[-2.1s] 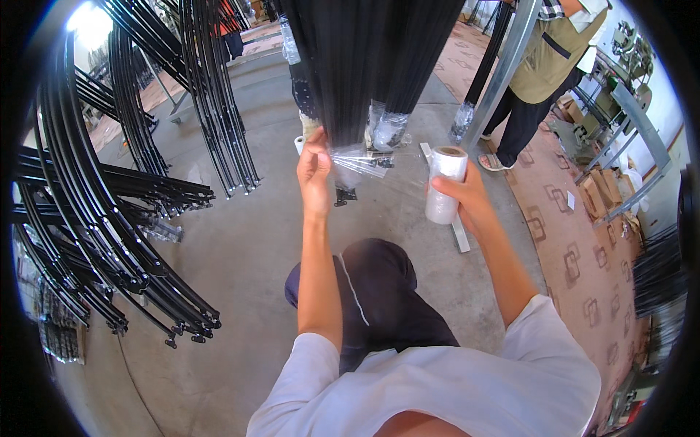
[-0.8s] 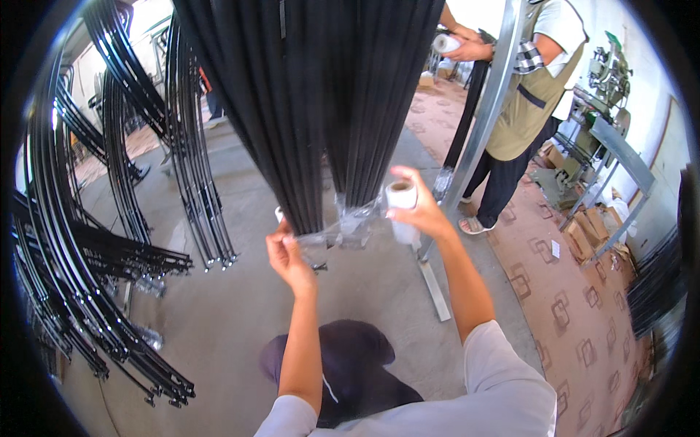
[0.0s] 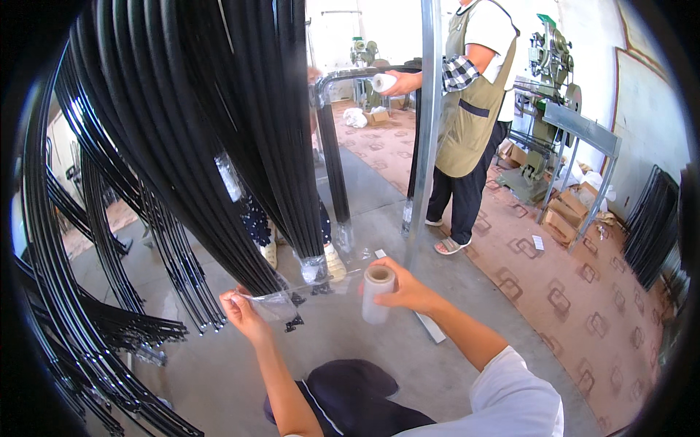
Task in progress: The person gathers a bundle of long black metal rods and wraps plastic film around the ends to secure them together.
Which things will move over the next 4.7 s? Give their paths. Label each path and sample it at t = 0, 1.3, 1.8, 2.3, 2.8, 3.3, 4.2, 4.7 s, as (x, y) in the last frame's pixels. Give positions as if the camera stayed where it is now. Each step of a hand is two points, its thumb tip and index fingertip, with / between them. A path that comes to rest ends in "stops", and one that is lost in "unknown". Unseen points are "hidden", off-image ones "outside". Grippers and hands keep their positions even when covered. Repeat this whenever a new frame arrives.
roll of clear plastic film: (377, 294) (389, 291) (339, 235) (358, 248) (362, 255) (346, 257) (350, 260) (374, 253)
bundle of black metal rods: (164, 153) (164, 153) (164, 153) (164, 153) (262, 232) (263, 222) (285, 67) (324, 65)
bundle of black metal rods: (268, 131) (268, 131) (268, 131) (268, 131) (352, 191) (325, 194) (385, 57) (413, 57)
left hand: (234, 294)/(239, 296) (236, 292)/(237, 296) (247, 279)/(252, 283) (243, 288)/(250, 290) (238, 278)/(245, 280) (250, 274)/(256, 277) (254, 244)/(265, 248) (284, 244)/(296, 246)
right hand: (374, 300)/(369, 272) (366, 304)/(371, 279) (333, 215)/(318, 215) (357, 221)/(331, 220) (363, 222)/(340, 223) (349, 231)/(333, 233) (351, 233)/(336, 230) (379, 228)/(363, 217)

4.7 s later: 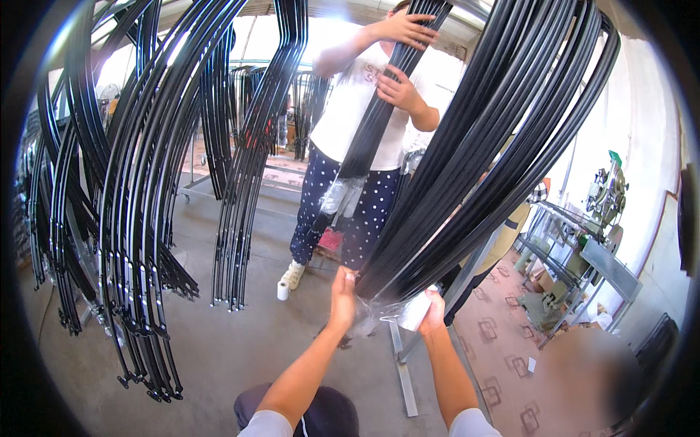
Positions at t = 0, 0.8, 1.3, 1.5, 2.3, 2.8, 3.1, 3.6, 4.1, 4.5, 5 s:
roll of clear plastic film: (416, 310) (411, 325) (404, 320) (382, 381) outside stops
bundle of black metal rods: (448, 153) (400, 217) (376, 237) (359, 238) (356, 225) (375, 203) (379, 205) (389, 211) (391, 159) (358, 154) (340, 115)
bundle of black metal rods: (509, 175) (473, 215) (448, 232) (430, 241) (438, 236) (446, 215) (428, 215) (420, 223) (436, 191) (405, 191) (412, 154)
left hand: (349, 272)/(356, 278) (352, 277)/(360, 283) (344, 273)/(358, 272) (301, 310)/(303, 317) (350, 297)/(338, 264) (352, 284)/(349, 264) (348, 271)/(363, 257) (345, 267)/(371, 262) (351, 256)/(372, 258) (338, 259)/(350, 258) (339, 269)/(347, 270)
right hand: (426, 293)/(415, 280) (424, 308)/(406, 294) (422, 306)/(409, 295) (393, 373)/(379, 360) (375, 304)/(385, 280) (364, 317)/(370, 297) (347, 326)/(384, 281) (348, 308)/(404, 264) (349, 308)/(398, 265) (345, 300)/(385, 264) (347, 302)/(387, 268)

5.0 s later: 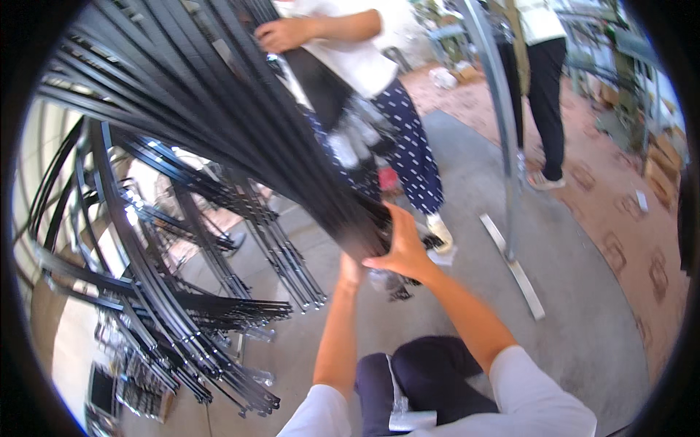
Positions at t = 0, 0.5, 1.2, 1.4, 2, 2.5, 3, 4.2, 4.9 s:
bundle of black metal rods: (219, 137) (195, 114) (199, 71) (207, 41) (236, 116) (294, 160) (273, 139) (311, 71) (332, 75)
bundle of black metal rods: (268, 115) (267, 77) (236, 25) (220, 19) (250, 105) (314, 153) (318, 131) (386, 40) (404, 24)
left hand: (347, 234)/(364, 224) (353, 230)/(369, 210) (144, 78)/(189, 53) (157, 53)/(205, 46) (181, 75)/(214, 67) (312, 192)/(313, 159) (376, 233)/(343, 185) (432, 282)/(383, 249) (434, 294)/(383, 255)
right hand: (369, 261)/(390, 203) (367, 263)/(391, 204) (332, 180)/(341, 72) (321, 186)/(329, 72) (290, 187)/(291, 93) (291, 180)/(322, 89) (377, 249)/(389, 189) (407, 235)/(397, 234) (420, 238)/(404, 238)

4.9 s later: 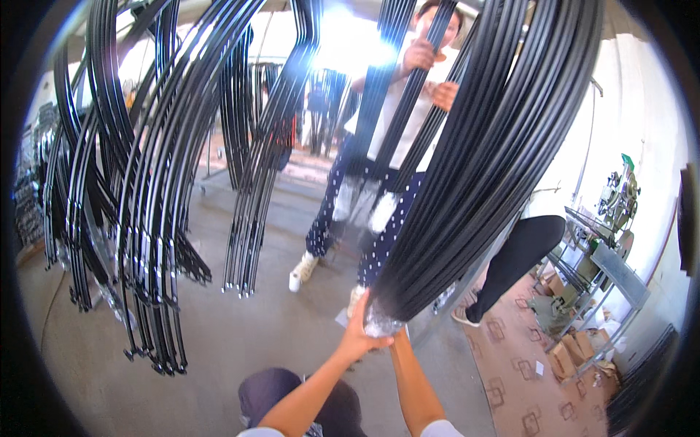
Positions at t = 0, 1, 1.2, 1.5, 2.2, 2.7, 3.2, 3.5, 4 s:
bundle of black metal rods: (465, 164) (453, 202) (450, 205) (434, 206) (371, 249) (354, 245) (352, 229) (358, 236) (391, 144)
bundle of black metal rods: (514, 175) (492, 219) (479, 224) (472, 236) (434, 249) (421, 253) (430, 245) (443, 248) (468, 173)
left hand: (392, 343)/(366, 292) (380, 295)/(378, 277) (382, 287)/(386, 273) (362, 283)/(375, 258) (363, 321)/(356, 290) (352, 310)/(344, 279) (351, 305)/(336, 272) (347, 313)/(337, 280) (361, 321)/(357, 292)
right hand: (389, 298)/(376, 290) (416, 311)/(404, 298) (376, 305)/(409, 286) (376, 310)/(400, 294) (368, 317)/(379, 296) (362, 309)/(372, 289) (366, 309)/(379, 284) (379, 309)/(388, 288) (372, 317)/(386, 286)

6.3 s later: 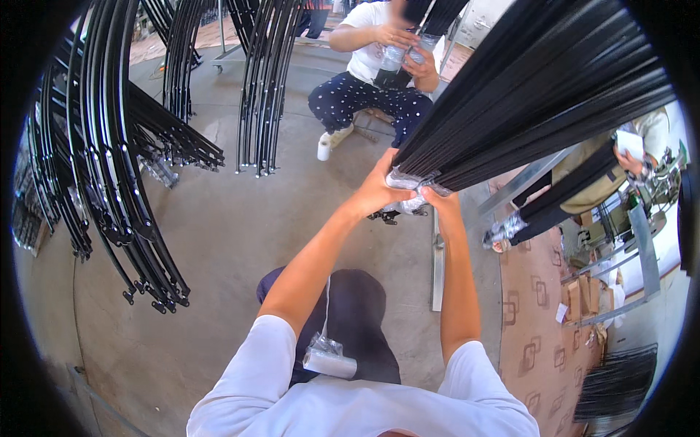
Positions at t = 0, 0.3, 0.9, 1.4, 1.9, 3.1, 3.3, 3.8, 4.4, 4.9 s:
bundle of black metal rods: (487, 87) (492, 78) (420, 98) (415, 114) (399, 57) outside (391, 2) (383, 27) (423, 93) (455, 76)
bundle of black metal rods: (541, 126) (552, 120) (493, 131) (478, 142) (467, 114) (484, 58) (473, 66) (459, 83) (477, 123) (534, 109)
left hand: (415, 195)/(411, 154) (412, 196)/(406, 156) (389, 192)/(377, 144) (401, 197)/(393, 147) (393, 195)/(384, 146) (393, 196)/(390, 158) (389, 192)/(388, 156) (394, 185)/(388, 146) (416, 183)/(413, 149) (422, 190)/(413, 150)
right hand: (421, 189)/(428, 169) (419, 192)/(427, 171) (408, 187)/(423, 162) (428, 193)/(436, 160) (420, 209)/(442, 165) (420, 208)/(433, 165) (420, 203)/(435, 163) (414, 197)/(434, 159) (423, 195)/(440, 158) (421, 199)/(433, 167)

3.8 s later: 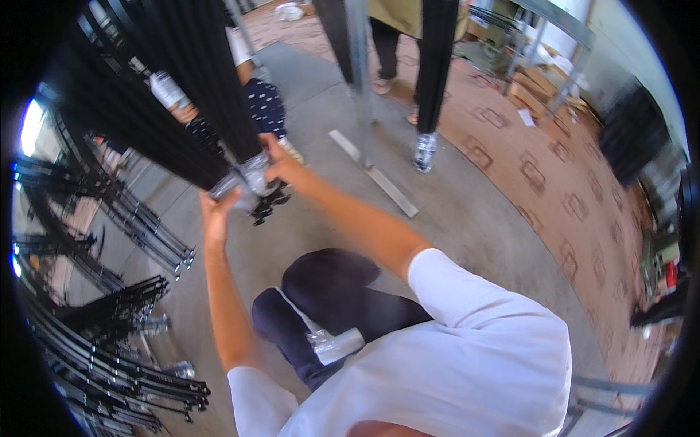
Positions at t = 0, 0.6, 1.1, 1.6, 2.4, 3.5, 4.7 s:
bundle of black metal rods: (126, 120) (192, 114) (195, 80) (220, 17) (210, 29) (200, 34) (181, 94)
bundle of black metal rods: (208, 76) (254, 79) (286, 14) outside outside outside outside
left hand: (239, 191)/(216, 169) (251, 172)/(230, 152) (253, 175)/(227, 154) (267, 169)/(235, 150) (261, 175)/(230, 154) (247, 182)/(217, 162) (225, 198)/(201, 182)
right hand: (265, 178)/(253, 138) (271, 169)/(260, 130) (276, 171)/(267, 138) (291, 165)/(278, 136) (285, 169)/(271, 144) (280, 170)/(271, 137) (304, 151)/(296, 126)

